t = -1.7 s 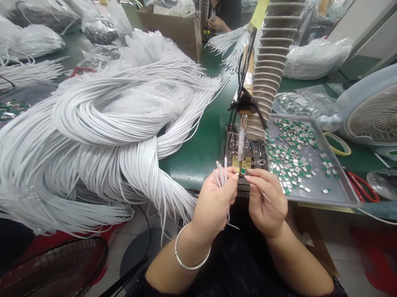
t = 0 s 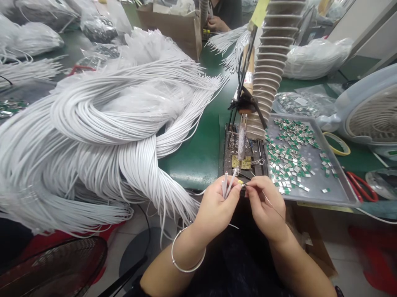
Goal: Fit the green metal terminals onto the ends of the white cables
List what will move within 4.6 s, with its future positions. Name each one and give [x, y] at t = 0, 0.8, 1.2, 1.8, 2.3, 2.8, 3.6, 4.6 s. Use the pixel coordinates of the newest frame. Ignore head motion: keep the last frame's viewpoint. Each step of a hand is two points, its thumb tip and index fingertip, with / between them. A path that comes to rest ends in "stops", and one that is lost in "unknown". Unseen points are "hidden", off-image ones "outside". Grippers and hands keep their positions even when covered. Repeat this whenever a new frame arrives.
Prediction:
bunch of white cable ends: [227, 186] [226, 181] [225, 178] [223, 172] [221, 172] [221, 174] [221, 178] [220, 172]
thin solder wire: [267, 199] [272, 192] [268, 193] [265, 188] [265, 188] [263, 190] [265, 193] [264, 189]
green metal terminal: [243, 185] [242, 177] [241, 175] [240, 170] [239, 170] [237, 171] [241, 175] [241, 172]
left hand: [241, 185]/[242, 190] [240, 181]/[239, 188] [238, 180]/[238, 186] [237, 174]/[234, 180] [236, 174]/[234, 178] [234, 177]/[232, 182] [236, 177]/[239, 185] [236, 173]/[239, 180]
right hand: [250, 188]/[246, 189] [262, 188]/[255, 182] [257, 187]/[249, 184] [253, 183]/[246, 179] [252, 182]/[245, 177] [251, 184]/[243, 180] [252, 185]/[244, 182] [251, 181]/[244, 177]

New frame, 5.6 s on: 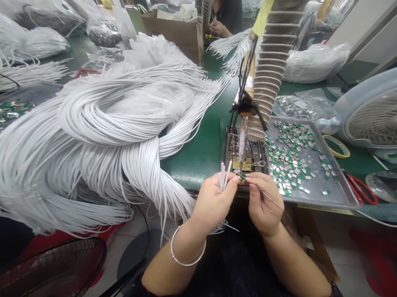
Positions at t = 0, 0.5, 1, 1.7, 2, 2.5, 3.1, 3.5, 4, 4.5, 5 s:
bunch of white cable ends: [224, 177] [223, 173] [223, 174] [240, 205] [239, 213] [230, 191] [205, 160] [206, 157] stops
thin solder wire: [264, 194] [263, 190] [264, 191] [279, 205] [283, 201] [265, 199] [277, 192] [280, 188] [282, 209] [282, 214] [281, 205]
green metal terminal: [243, 177] [243, 173] [243, 174] [253, 202] hidden hidden hidden hidden hidden hidden hidden
thin black stick tool: hidden hidden hidden [249, 180] [249, 180] [245, 175] [250, 174] [253, 171] [255, 185] [249, 191] [254, 185]
left hand: [237, 177]/[239, 185] [237, 174]/[237, 184] [236, 174]/[237, 185] [247, 204]/[253, 210] [243, 211]/[253, 212] [235, 200]/[235, 198] [216, 159]/[213, 166] [217, 155]/[213, 163] [214, 154]/[210, 162] stops
right hand: [252, 185]/[244, 181] [251, 181]/[243, 177] [251, 182]/[244, 177] [265, 199]/[259, 191] [268, 188]/[260, 182] [252, 181]/[246, 179] [259, 178]/[254, 177] [263, 176]/[260, 173] [265, 193]/[261, 191] [261, 199]/[259, 196] [264, 195]/[261, 193]

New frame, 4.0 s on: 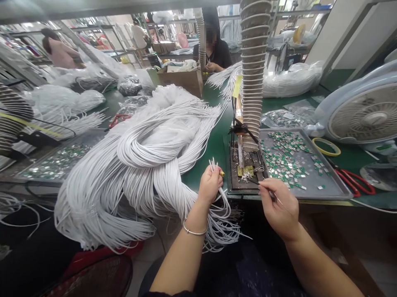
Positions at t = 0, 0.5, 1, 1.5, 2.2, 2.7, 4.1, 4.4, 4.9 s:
bunch of white cable ends: [213, 167] [213, 167] [213, 167] [212, 166] [212, 166] [211, 166] [234, 185] stops
thin solder wire: [277, 198] [276, 200] [278, 197] [272, 203] [275, 198] [264, 189] [305, 177] [304, 176] [306, 179]
thin black stick tool: [254, 182] [249, 187] [254, 184] [247, 193] [252, 185] [248, 174] [251, 180] stops
left hand: [221, 164]/[219, 171] [221, 165]/[220, 171] [220, 165]/[219, 172] [220, 165]/[218, 170] [220, 165]/[218, 171] [220, 166]/[219, 171] [242, 185]/[239, 189] stops
right hand: [263, 188]/[259, 186] [260, 193]/[257, 190] [264, 191]/[261, 189] [258, 195]/[254, 195] [261, 190]/[259, 189] [253, 178]/[247, 175] [285, 170]/[283, 173] [285, 170]/[283, 171] [287, 172]/[285, 174]

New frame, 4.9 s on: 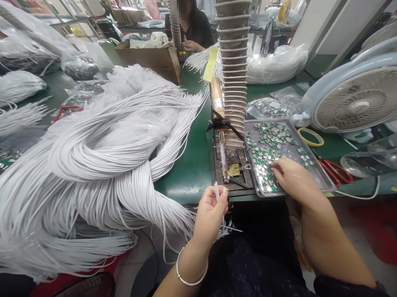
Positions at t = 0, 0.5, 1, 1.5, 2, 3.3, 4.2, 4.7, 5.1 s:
thin solder wire: [293, 175] [281, 185] [259, 196] [257, 196] [262, 199] [251, 200] stops
green metal terminal: hidden [261, 176] [236, 186] [234, 186] [232, 184] [230, 179] [230, 179] [230, 179] [229, 183]
right hand: [275, 168]/[273, 170] [265, 178]/[261, 178] [243, 187]/[237, 188] [240, 187]/[234, 188] [251, 195]/[247, 185] [238, 190]/[230, 187] [237, 190]/[229, 186] [236, 190]/[229, 186] [242, 193]/[232, 186]

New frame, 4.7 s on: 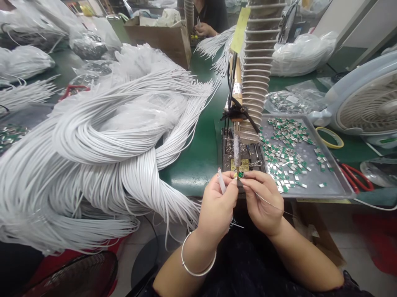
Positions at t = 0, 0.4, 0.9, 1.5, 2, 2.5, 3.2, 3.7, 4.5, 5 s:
bunch of white cable ends: [222, 182] [223, 185] [223, 193] [221, 189] [220, 184] [219, 182] [217, 182] [220, 190] [235, 203] [233, 193]
thin solder wire: [263, 198] [266, 200] [266, 203] [267, 191] [265, 194] [262, 193] [262, 193] [270, 193] [312, 175] [298, 170]
green metal terminal: [241, 175] [240, 179] [242, 189] [241, 181] [239, 176] [238, 174] [237, 173] [238, 181] hidden hidden
left hand: [237, 179]/[235, 187] [239, 183]/[235, 188] [239, 189]/[240, 194] [239, 186]/[237, 193] [236, 181]/[235, 188] [236, 178]/[234, 185] [236, 178]/[233, 185] [236, 187]/[234, 194] [247, 203]/[243, 205] [240, 192]/[237, 197]
right hand: [247, 187]/[240, 182] [253, 191]/[243, 183] [249, 189]/[243, 189] [258, 187]/[250, 177] [251, 188]/[244, 185] [248, 185]/[241, 182] [246, 185]/[239, 182] [259, 189]/[251, 190] [290, 166]/[285, 165] [280, 164]/[274, 161]

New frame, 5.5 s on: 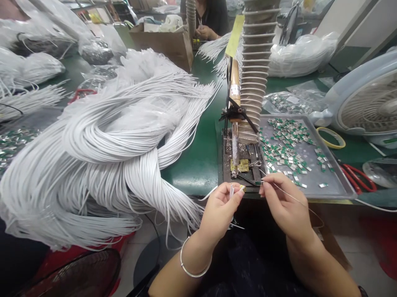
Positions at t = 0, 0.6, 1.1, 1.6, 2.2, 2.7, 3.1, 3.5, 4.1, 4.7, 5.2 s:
bunch of white cable ends: [231, 192] [230, 193] [228, 195] [226, 191] [224, 189] [224, 185] [223, 185] [223, 186] [225, 192] [224, 188] [221, 185]
thin solder wire: [285, 192] [273, 196] [269, 196] [267, 203] [266, 204] [264, 202] [263, 201] [263, 202] [267, 201] [266, 196] [263, 196]
green metal terminal: [259, 182] [245, 185] [244, 187] [241, 181] [240, 178] [240, 175] [239, 174] [240, 176] [241, 185] [240, 177] [237, 173]
left hand: [244, 188]/[240, 193] [243, 187]/[236, 195] [240, 188]/[236, 197] [238, 185]/[234, 192] [237, 184]/[233, 190] [235, 179]/[231, 186] [236, 180]/[232, 186] [236, 180]/[231, 186] [238, 187]/[237, 193] [238, 183]/[235, 189] [234, 180]/[233, 185]
right hand: [265, 186]/[262, 184] [250, 187]/[249, 189] [251, 189]/[247, 188] [255, 199]/[248, 190] [252, 194]/[244, 188] [250, 191]/[241, 185] [249, 190]/[240, 183] [249, 192]/[241, 184] [249, 186]/[243, 188] [252, 188]/[245, 185] [246, 185]/[239, 182]

